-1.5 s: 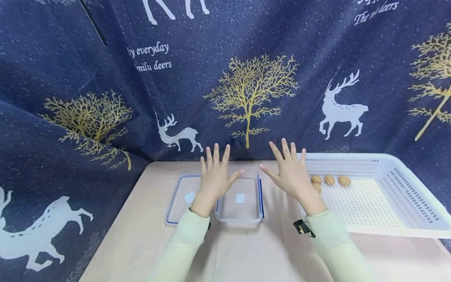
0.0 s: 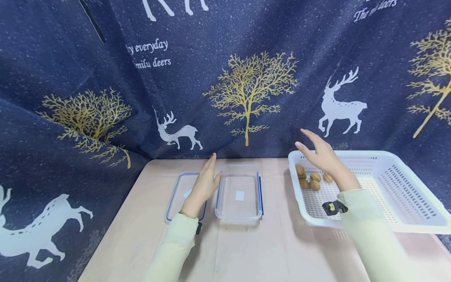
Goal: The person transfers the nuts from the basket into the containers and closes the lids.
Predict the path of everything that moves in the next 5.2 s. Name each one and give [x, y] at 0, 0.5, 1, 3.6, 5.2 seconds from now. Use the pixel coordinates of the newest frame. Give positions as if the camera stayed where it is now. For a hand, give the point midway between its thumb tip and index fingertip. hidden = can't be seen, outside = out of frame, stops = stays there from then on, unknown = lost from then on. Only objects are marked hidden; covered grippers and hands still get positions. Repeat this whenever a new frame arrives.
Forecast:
walnut: [343, 178] [343, 178] [343, 178] [341, 176] [316, 153]
left hand: [217, 163] [216, 172] [216, 179] [218, 189] [218, 189]
right hand: [300, 136] [314, 135] [332, 137] [340, 178] [319, 152]

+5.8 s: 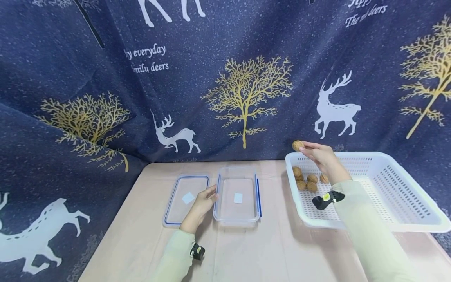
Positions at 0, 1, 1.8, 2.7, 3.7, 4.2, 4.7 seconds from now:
walnut: [298, 146] [261, 151] [237, 175] [225, 201] [224, 213] stops
right hand: [301, 145] [264, 151] [238, 175] [226, 201] [225, 206] [228, 189] [236, 168]

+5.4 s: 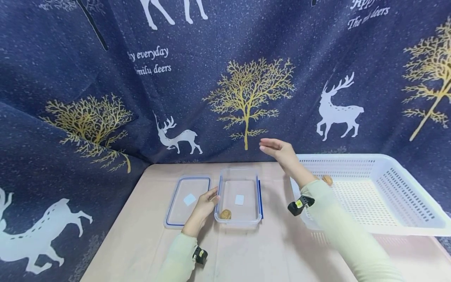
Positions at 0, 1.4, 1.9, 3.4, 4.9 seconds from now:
walnut: [299, 173] [299, 173] [299, 173] [299, 171] [297, 153]
right hand: [260, 144] [301, 148] [301, 160] [300, 170] [299, 152]

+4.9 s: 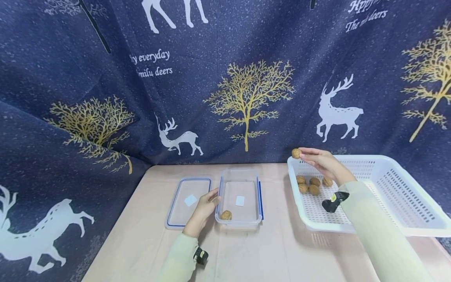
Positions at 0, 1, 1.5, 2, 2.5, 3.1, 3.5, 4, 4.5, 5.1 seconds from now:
walnut: [297, 154] [275, 145] [260, 148] [246, 159] [236, 173] [228, 189] [225, 197] [226, 202] stops
right hand: [299, 153] [279, 144] [263, 148] [249, 158] [238, 173] [230, 188] [227, 198] [226, 202] [228, 198] [232, 179]

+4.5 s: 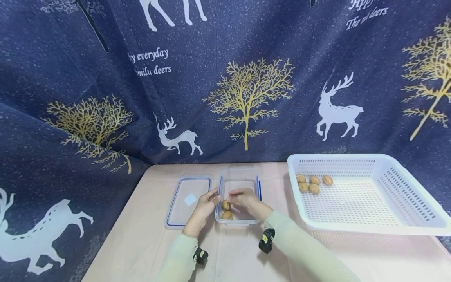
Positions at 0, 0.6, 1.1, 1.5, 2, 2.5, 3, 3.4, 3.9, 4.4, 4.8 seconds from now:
right hand: [228, 197] [232, 178] [240, 160] [250, 152] [270, 146] [290, 143] [308, 148] [321, 156] [326, 166] [329, 174] [326, 181]

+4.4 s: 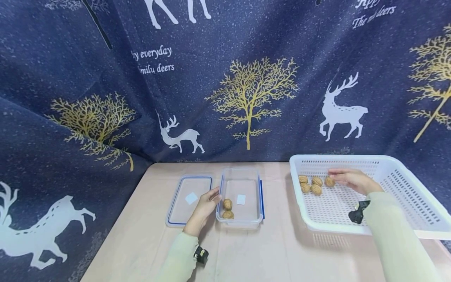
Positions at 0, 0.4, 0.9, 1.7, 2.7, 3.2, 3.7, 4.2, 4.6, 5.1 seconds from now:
walnut: [330, 182] [329, 183] [327, 184] [326, 174] [314, 161] [303, 154] [288, 150] [271, 154] [259, 160] [246, 170]
right hand: [332, 175] [329, 181] [328, 183] [330, 173] [317, 159] [305, 153] [291, 147] [273, 151] [262, 158] [249, 169]

